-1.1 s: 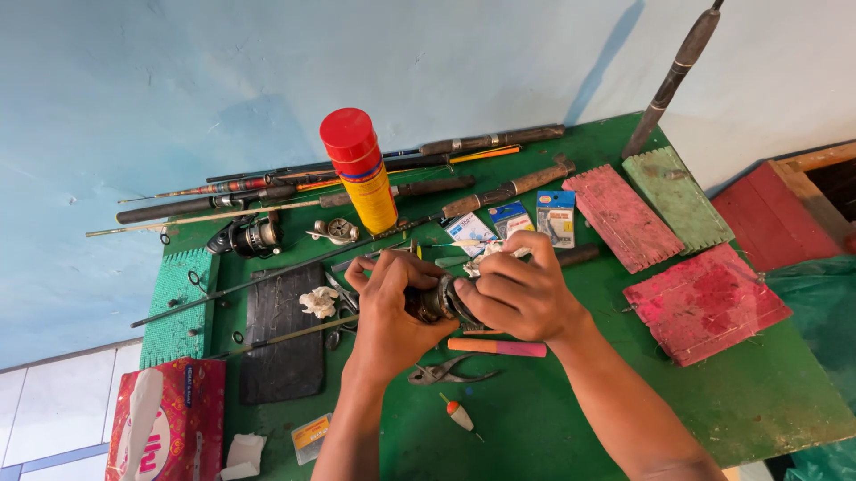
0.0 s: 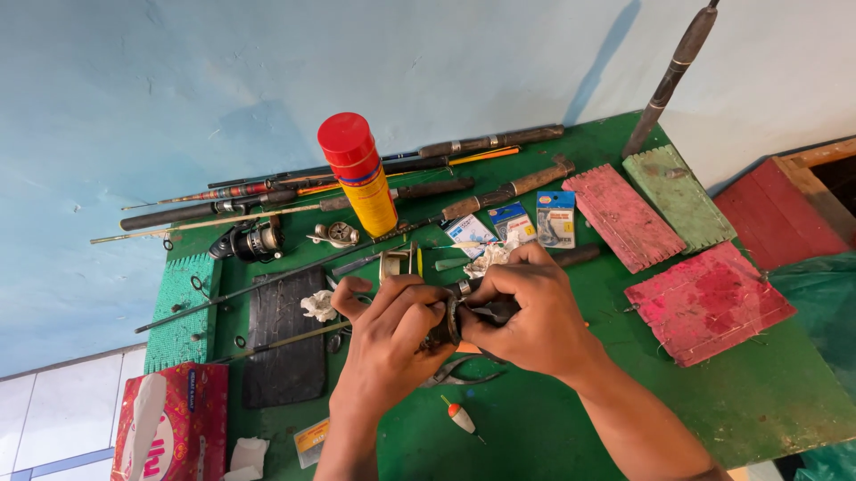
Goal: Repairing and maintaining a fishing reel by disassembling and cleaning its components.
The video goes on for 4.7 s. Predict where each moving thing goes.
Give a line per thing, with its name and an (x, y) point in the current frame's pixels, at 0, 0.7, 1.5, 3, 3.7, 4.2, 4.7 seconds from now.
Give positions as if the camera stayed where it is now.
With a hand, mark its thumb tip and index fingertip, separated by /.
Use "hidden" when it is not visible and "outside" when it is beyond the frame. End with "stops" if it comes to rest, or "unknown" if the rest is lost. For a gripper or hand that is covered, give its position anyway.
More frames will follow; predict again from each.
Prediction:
metal fishing reel spool: (444, 321) (447, 311) (448, 305) (436, 314) (428, 299) (428, 305) (440, 299)
dark sandpaper piece: (492, 311) (493, 329) (487, 326) (521, 305) (534, 314) (502, 322) (504, 341)
left hand: (446, 317)/(426, 326) (434, 309)/(446, 326) (447, 294)/(447, 307) (455, 334)/(435, 299) (449, 326)/(424, 274) (439, 310)/(413, 286) (430, 285)/(432, 288)
right hand: (463, 311)/(484, 311) (454, 309)/(471, 306) (453, 295)/(479, 298) (475, 299)/(492, 293) (509, 272)/(508, 270) (503, 293)/(495, 280) (462, 293)/(467, 293)

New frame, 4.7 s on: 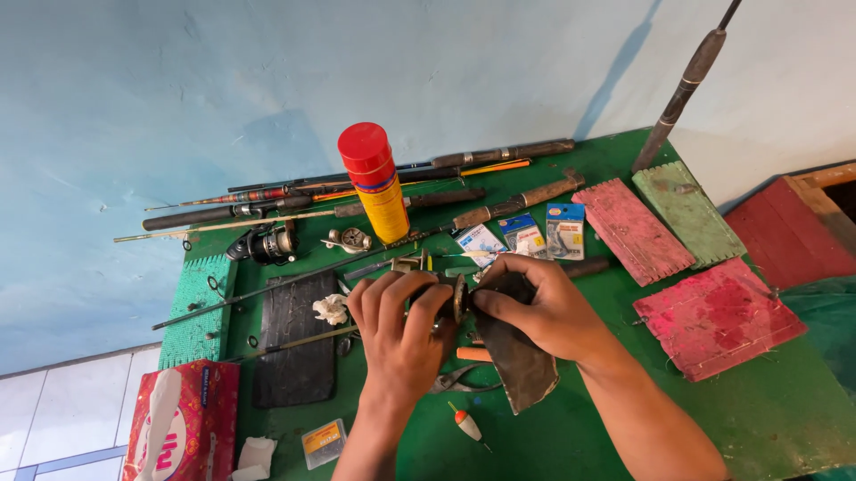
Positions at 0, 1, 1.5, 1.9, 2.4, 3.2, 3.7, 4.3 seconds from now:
metal fishing reel spool: (453, 301) (455, 295) (474, 304) (478, 309) (467, 304) (477, 314) (480, 322) (479, 313)
dark sandpaper piece: (515, 345) (532, 333) (529, 329) (534, 331) (531, 341) (534, 334) (539, 344) (544, 344)
left hand: (444, 287)/(446, 290) (469, 304)/(442, 275) (471, 308)/(469, 281) (474, 319)/(479, 288) (482, 316)/(467, 279) (461, 324)/(476, 287) (468, 326)/(484, 292) (491, 326)/(478, 282)
right hand: (474, 296)/(479, 297) (501, 291)/(505, 289) (498, 290)/(503, 286) (502, 295)/(516, 292) (495, 305)/(511, 308) (500, 292)/(513, 292) (503, 302)/(509, 300) (505, 303)/(506, 300)

